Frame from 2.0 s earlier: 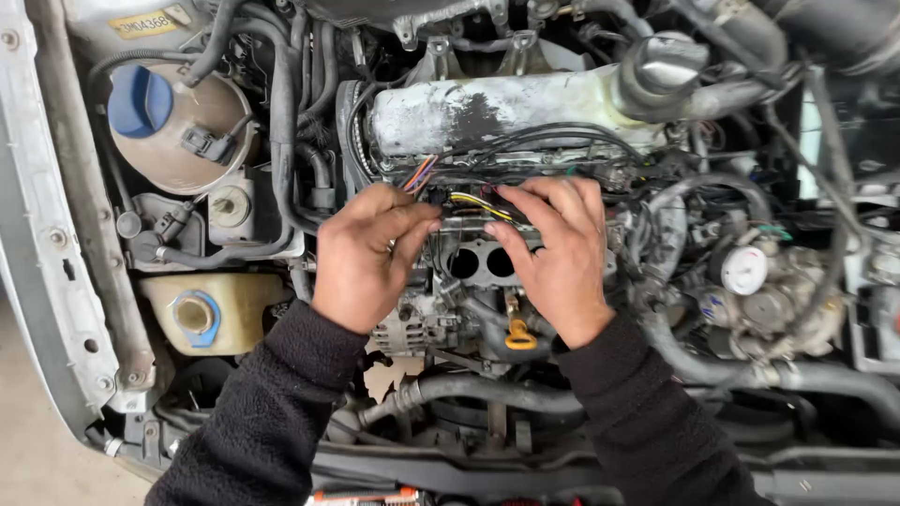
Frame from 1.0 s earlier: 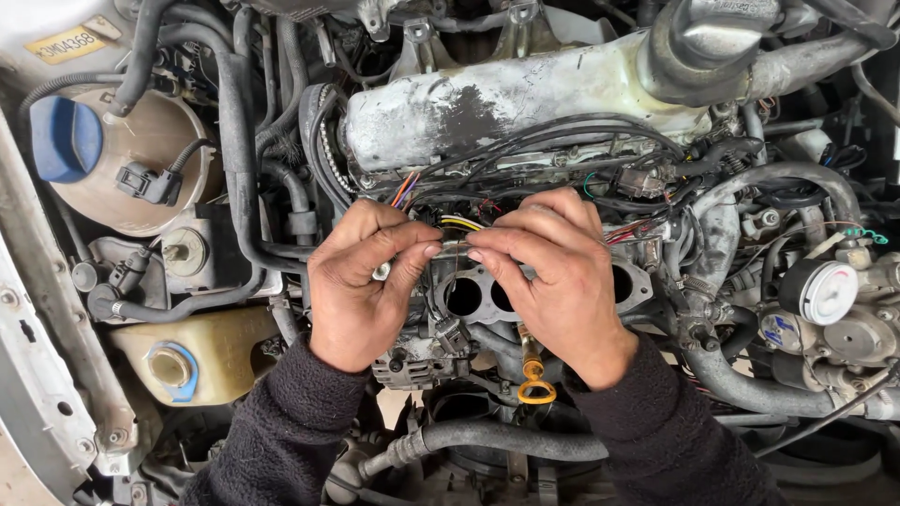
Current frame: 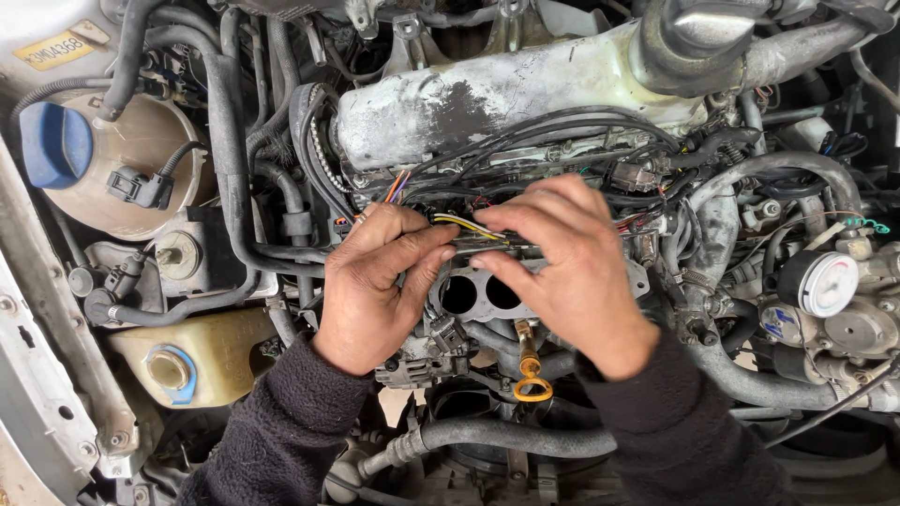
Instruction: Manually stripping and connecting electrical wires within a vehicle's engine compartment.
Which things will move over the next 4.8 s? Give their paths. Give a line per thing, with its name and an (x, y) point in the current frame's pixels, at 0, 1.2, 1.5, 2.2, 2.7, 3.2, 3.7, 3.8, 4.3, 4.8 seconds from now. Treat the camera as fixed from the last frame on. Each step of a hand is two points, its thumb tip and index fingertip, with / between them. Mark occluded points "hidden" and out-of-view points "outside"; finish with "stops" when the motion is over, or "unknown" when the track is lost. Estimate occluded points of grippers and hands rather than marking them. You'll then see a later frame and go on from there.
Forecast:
thin brown wire: (471, 239) (487, 239) (486, 239) (492, 235) (492, 240) (496, 237) (497, 242) stops
black wire sleeve: (458, 243) (476, 244) (481, 244) (488, 238) (494, 240) (495, 239) hidden hidden hidden hidden
left hand: (446, 256)/(450, 228) (459, 253)/(456, 232) (462, 256)/(461, 234) (466, 250)/(467, 228) (476, 252)/(478, 232) (474, 251)/(476, 225) (484, 254)/(487, 234) stops
right hand: (476, 259)/(487, 219) (500, 247)/(504, 230) (499, 253)/(503, 236) (500, 244)/(507, 226) (499, 246)/(507, 230) (503, 244)/(510, 228) (500, 250)/(508, 234) (501, 248)/(509, 233) (509, 247)/(517, 235) (503, 253)/(513, 240)

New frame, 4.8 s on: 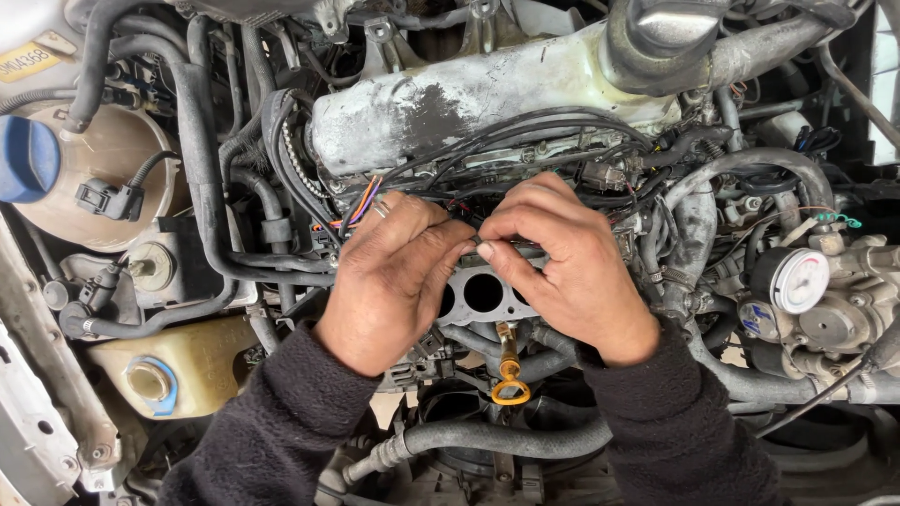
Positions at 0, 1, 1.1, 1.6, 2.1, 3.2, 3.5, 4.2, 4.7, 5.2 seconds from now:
red-handled cutting pliers: hidden hidden hidden hidden outside outside (440, 306) (468, 272) (473, 273) (468, 267)
thin brown wire: (478, 242) (493, 247) (491, 248) (510, 209) (525, 178) (480, 191) (480, 193) (490, 216) (497, 213) (494, 204)
black wire sleeve: hidden hidden hidden (218, 442) outside outside stops
left hand: (465, 250)/(466, 229) (460, 278)/(465, 254) (453, 277)/(463, 254) (202, 452)/(198, 438) outside outside (463, 342)/(431, 328) (477, 306)/(448, 293) (486, 309)/(460, 295) (486, 304)/(461, 286)
right hand: (481, 251)/(491, 238) (499, 253)/(503, 239) (497, 255)/(502, 243) (517, 222)/(519, 212) (546, 178)/(556, 174) (511, 201)/(513, 198) (516, 211)/(514, 207) (506, 254)/(524, 233) (507, 251)/(546, 243) (501, 247)/(552, 232)

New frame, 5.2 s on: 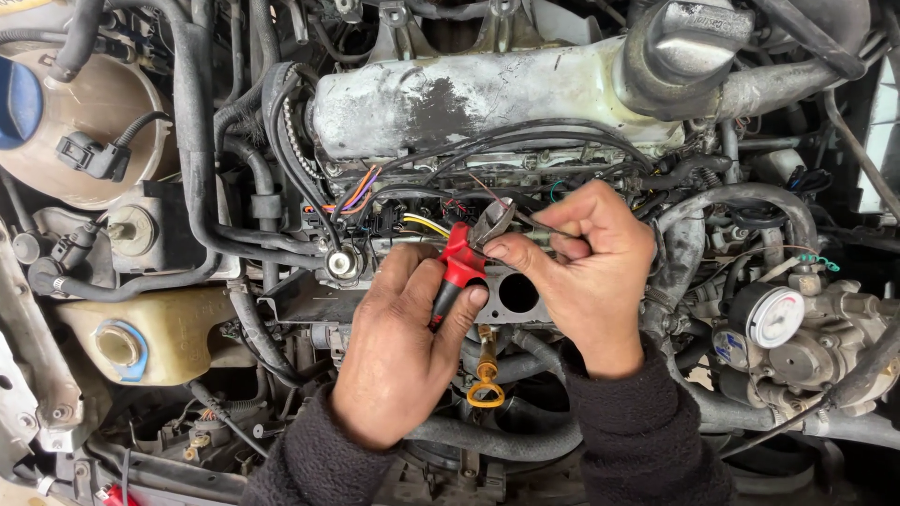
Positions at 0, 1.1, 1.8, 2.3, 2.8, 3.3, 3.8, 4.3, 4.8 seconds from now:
red-handled cutting pliers: (464, 256) (480, 236) (506, 220) (525, 210) (390, 92) (529, 118) (325, 56) (459, 87) (317, 112)
thin brown wire: (495, 197) (512, 171) (532, 195) (547, 178) (564, 184) (573, 181) (569, 173) (554, 197) (509, 175)
left hand: (477, 294)/(454, 274) (482, 277)/(451, 254) (506, 263)/(474, 242) (521, 255)/(487, 233) (434, 149)/(403, 145) (572, 191)/(560, 167) (380, 97)/(389, 127) (529, 151)/(519, 162) (385, 155)/(374, 129)
right hand: (497, 240)/(548, 231) (518, 226)/(548, 212) (541, 211)/(577, 228) (557, 205)/(598, 235) (562, 200)/(616, 231) (575, 198)/(576, 197) (591, 199)/(588, 198) (566, 212)/(550, 204) (557, 212)/(556, 209)

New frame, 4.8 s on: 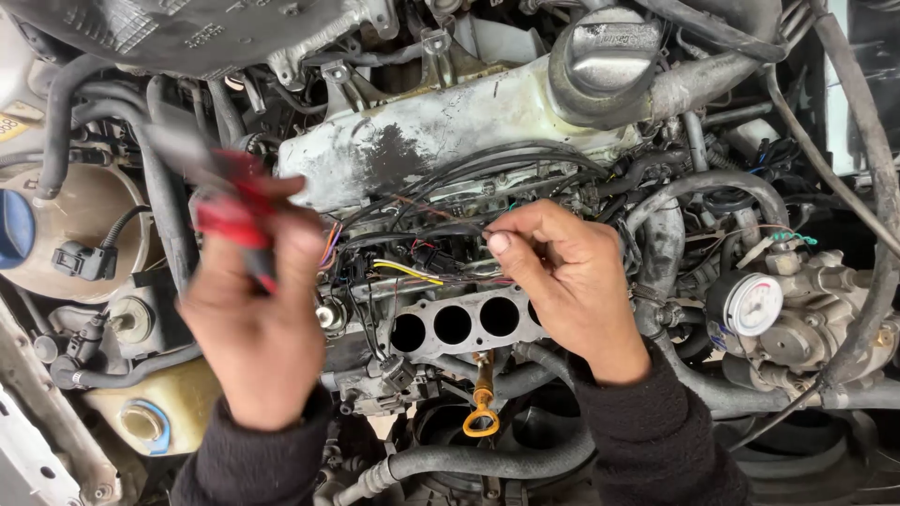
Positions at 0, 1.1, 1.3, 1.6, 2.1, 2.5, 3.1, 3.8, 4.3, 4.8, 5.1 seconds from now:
red-handled cutting pliers: (232, 204) (441, 264) (440, 264) (438, 256) (430, 252) (430, 246) (437, 243) (441, 250) (447, 246) (438, 242) (438, 238)
thin brown wire: (443, 214) (471, 197) (459, 200) (474, 190) (485, 213) (478, 206) (460, 190) (436, 216) (475, 208) (471, 191) (474, 179)
left hand: (300, 230)/(291, 206) (450, 308)/(423, 281) (450, 304)/(421, 279) (451, 300)/(423, 272) (440, 293)/(410, 251) (446, 289)/(414, 241) (445, 288)/(411, 257) (448, 294)/(415, 270) (456, 290)/(424, 258) (449, 283)/(420, 252) (448, 281)/(422, 250)
right hand: (495, 241)/(496, 237) (485, 258)/(518, 248) (484, 252)/(516, 248) (486, 246)/(526, 263) (508, 226)/(508, 229) (509, 226)/(508, 223) (504, 230)/(503, 225) (501, 241)/(516, 236) (503, 236)/(533, 248) (499, 232)/(540, 259) (498, 229)/(541, 267)

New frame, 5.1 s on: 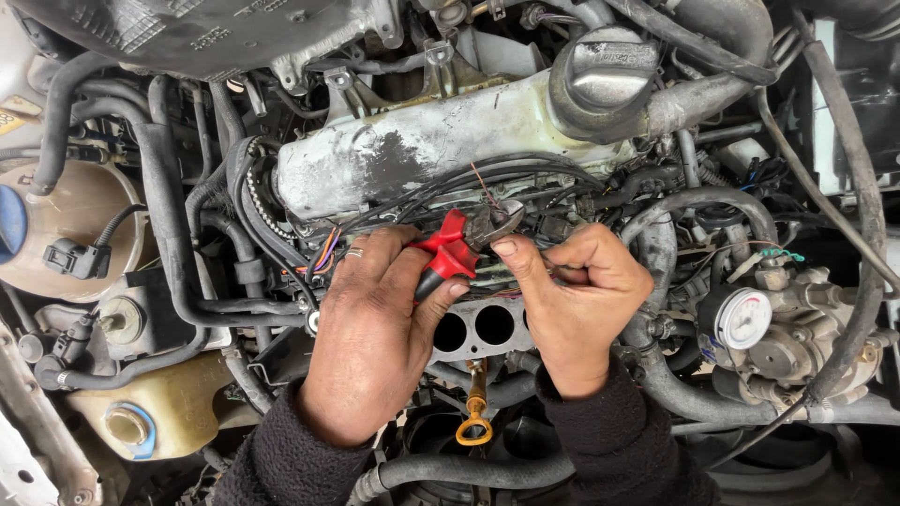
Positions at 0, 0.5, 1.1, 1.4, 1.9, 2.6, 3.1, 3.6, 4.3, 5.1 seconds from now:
red-handled cutting pliers: (450, 247) (362, 163) (399, 96) (299, 95) (460, 244) (487, 242) (489, 239) (486, 239) (496, 223) (497, 230)
thin brown wire: (487, 190) (506, 200) (502, 186) (498, 195) (493, 154) (490, 176) (492, 155) (492, 164) (510, 144) (513, 148)
left hand: (459, 291)/(434, 259) (422, 221)/(414, 195) (470, 152)/(470, 151) (376, 135)/(386, 146) (464, 286)/(435, 261) (490, 287)/(462, 264) (491, 282)/(465, 258) (488, 281)/(463, 259) (486, 270)/(469, 230) (491, 278)/(472, 241)
right hand: (509, 240)/(551, 279) (520, 236)/(554, 249) (537, 218)/(533, 211) (529, 224)/(531, 211) (540, 218)/(540, 209) (524, 240)/(552, 227) (523, 228)/(562, 234) (520, 228)/(569, 237) (569, 213)/(556, 210) (564, 221)/(571, 227)

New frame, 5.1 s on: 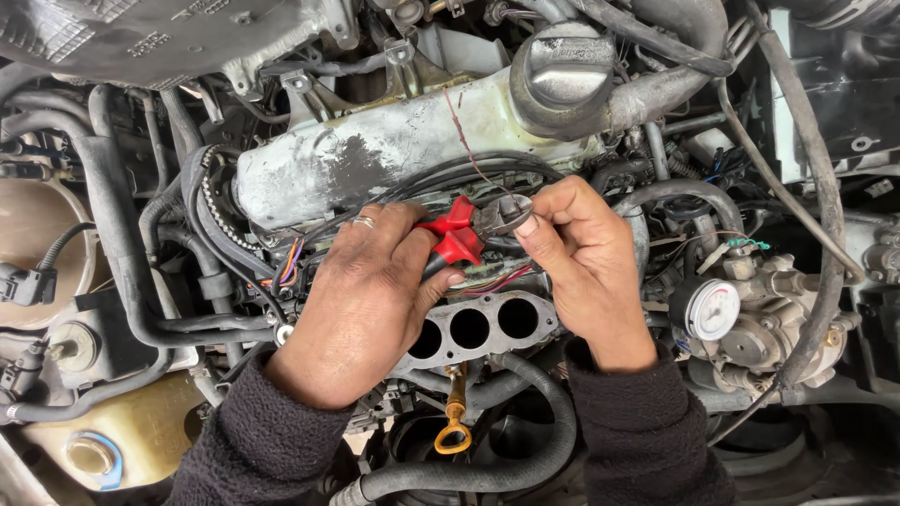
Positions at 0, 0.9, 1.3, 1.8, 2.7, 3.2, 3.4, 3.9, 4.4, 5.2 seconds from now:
red-handled cutting pliers: (456, 233) (455, 233) (455, 234) (454, 236) (452, 236) (448, 236) (438, 231) (446, 233) (446, 235) (454, 232)
thin brown wire: (467, 149) (464, 145) (457, 143) (453, 147) (450, 164) (445, 156) (448, 163) (434, 150) (431, 147) (442, 152)
right hand: (523, 221)/(530, 226) (522, 222)/(531, 224) (519, 222)/(532, 225) (515, 235)/(534, 227) (498, 225)/(540, 243) (498, 222)/(539, 244) (510, 212)/(512, 212) (515, 213)/(515, 208) (513, 225)/(520, 212) (530, 217)/(528, 216)

